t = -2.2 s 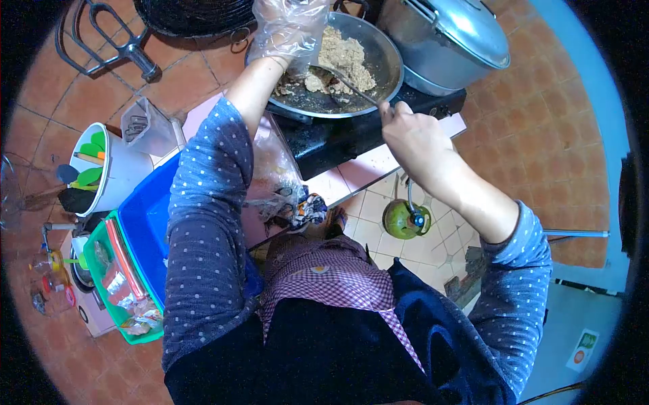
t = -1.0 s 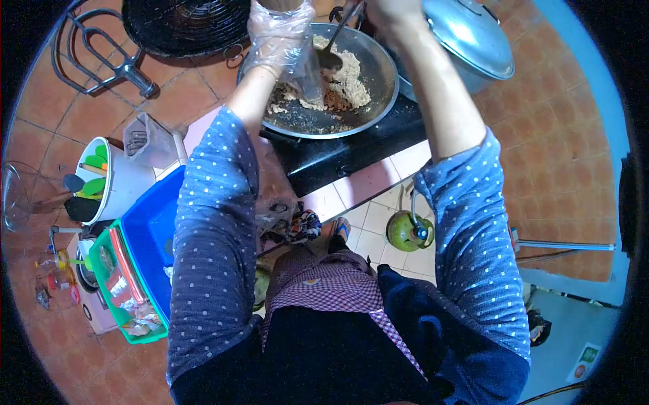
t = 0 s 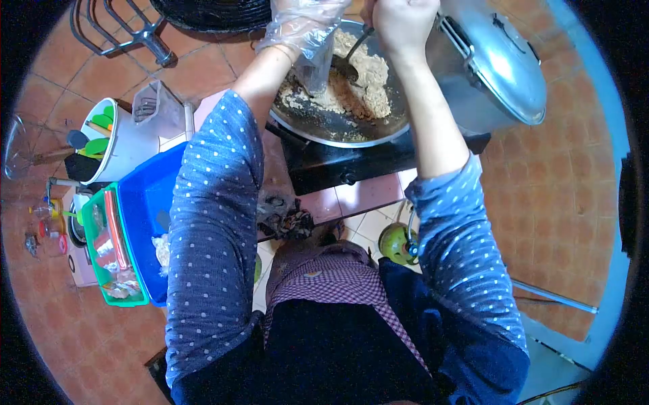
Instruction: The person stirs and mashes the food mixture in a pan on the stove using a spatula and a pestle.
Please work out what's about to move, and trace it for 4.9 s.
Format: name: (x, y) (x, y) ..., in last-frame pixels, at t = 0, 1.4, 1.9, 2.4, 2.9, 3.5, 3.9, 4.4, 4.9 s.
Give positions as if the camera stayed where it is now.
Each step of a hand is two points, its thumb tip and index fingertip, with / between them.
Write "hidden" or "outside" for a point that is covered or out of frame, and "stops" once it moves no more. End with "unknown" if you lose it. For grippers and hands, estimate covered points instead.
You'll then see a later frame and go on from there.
long metal spatula: (356, 47) (359, 40) (347, 45) (346, 40) (367, 32) (352, 46) (343, 51) (345, 38) (337, 53)
wooden pestle: (316, 47) (299, 54) (295, 58) (298, 56) (303, 48) (292, 49) (294, 55) stops
left hand: outside (312, 3)/outside (308, 2)/outside (319, 4)/outside (323, 9)/outside (310, 5)/outside (304, 3)/outside (302, 5)/outside (308, 7)/outside

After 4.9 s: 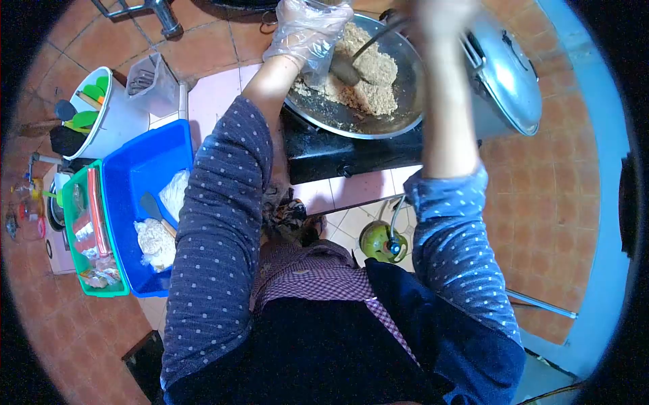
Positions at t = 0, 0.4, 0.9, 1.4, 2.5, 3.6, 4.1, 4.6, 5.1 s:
long metal spatula: (369, 43) (367, 46) (363, 50) (374, 34) (405, 32) (372, 52) (380, 54) (378, 40) (397, 35)
wooden pestle: (319, 38) (322, 37) (321, 42) (318, 39) (298, 38) (313, 36) stops
left hand: outside outside (343, 0)/outside outside outside outside stops

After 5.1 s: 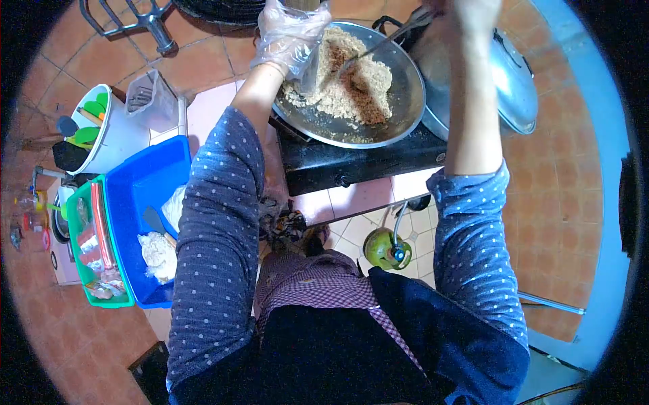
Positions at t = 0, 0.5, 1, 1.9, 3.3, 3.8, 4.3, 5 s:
long metal spatula: (381, 44) (383, 41) (381, 54) (380, 49) (387, 21) (376, 60) (417, 100) (387, 85)
wooden pestle: (303, 47) (304, 47) (309, 46) (306, 43) (275, 33) (277, 39) (297, 52) (306, 50)
left hand: (326, 1)/outside (326, 2)/outside (333, 6)/outside (331, 3)/outside outside outside outside outside
right hand: outside outside outside outside/(455, 7) outside (477, 11)/(434, 29) (552, 76)/(516, 89) (502, 26)/(475, 52)

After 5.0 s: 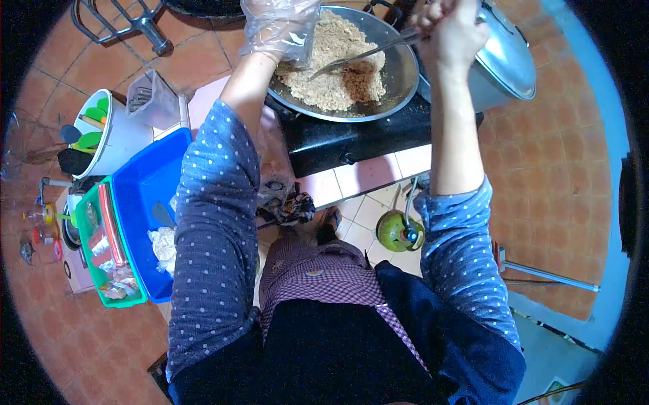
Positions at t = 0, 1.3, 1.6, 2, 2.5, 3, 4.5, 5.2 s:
long metal spatula: (375, 51) (362, 25) (356, 33) (362, 39) (370, 33) (377, 19) (346, 26) (349, 21)
wooden pestle: (294, 28) (306, 25) (308, 25) (307, 25) (307, 26) (303, 27) stops
right hand: outside/(456, 10) outside outside outside outside outside outside outside

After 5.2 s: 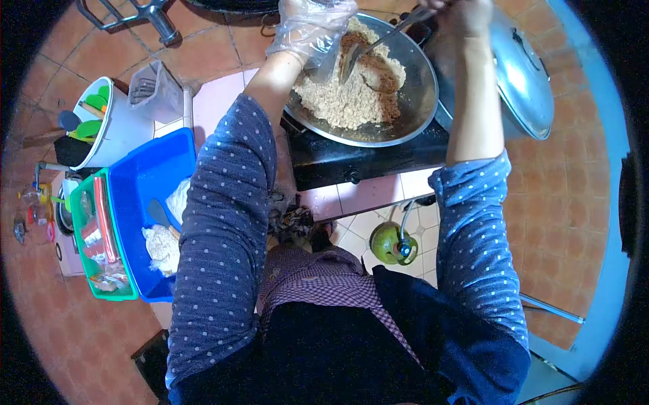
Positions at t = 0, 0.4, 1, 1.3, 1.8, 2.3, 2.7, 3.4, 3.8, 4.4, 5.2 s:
long metal spatula: (379, 43) (380, 50) (386, 49) (399, 45) (384, 58) (394, 101) (426, 174) (395, 115) (446, 162) (410, 113) (442, 114)
wooden pestle: (323, 36) (324, 37) (323, 37) (325, 38) (305, 35) (300, 19) (306, 22) (307, 21) (335, 21) (365, 14) (364, 11)
right hand: outside outside outside/(464, 3) outside/(485, 12) outside/(434, 23) (436, 123)/(439, 116) (484, 194)/(487, 183) (428, 145)/(430, 135) (491, 186)/(490, 176) (437, 152)/(436, 141) (469, 150)/(468, 149)

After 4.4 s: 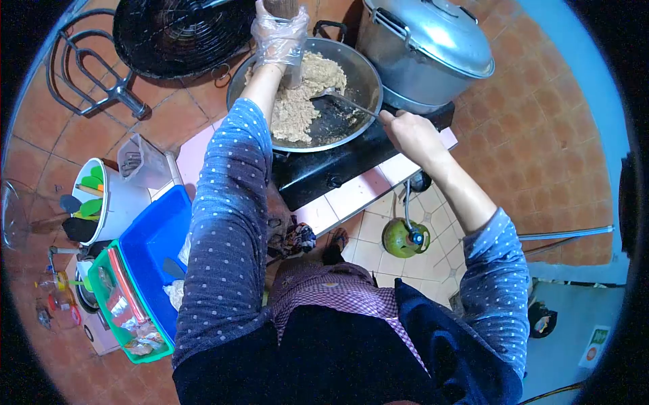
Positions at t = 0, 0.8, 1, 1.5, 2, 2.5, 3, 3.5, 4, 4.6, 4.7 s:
long metal spatula: (355, 105) (377, 94) (371, 81) (372, 95) (368, 102) (377, 115) (372, 96) (382, 98) (381, 118) (384, 114) (390, 103)
wooden pestle: (287, 40) (286, 38) (282, 37) (297, 38) (290, 40) (268, 42) (267, 40) (279, 47) (306, 51) (313, 57) (312, 54)
left hand: (305, 8)/(276, 2) (301, 6)/outside (302, 7)/(268, 0) (321, 12)/(293, 1) (314, 15)/(283, 6) (284, 5)/(246, 1) (276, 3)/(240, 4) (292, 6)/(259, 0) (331, 17)/(301, 2) (339, 17)/(307, 0) (330, 10)/outside
right hand: (391, 128)/(387, 119) (413, 112)/(413, 112) (410, 103)/(402, 97) (410, 111)/(408, 106) (401, 121)/(402, 118) (430, 144)/(423, 130) (403, 113)/(401, 117) (417, 127)/(412, 117) (416, 139)/(411, 131) (438, 128)/(430, 115) (430, 109)/(428, 102)

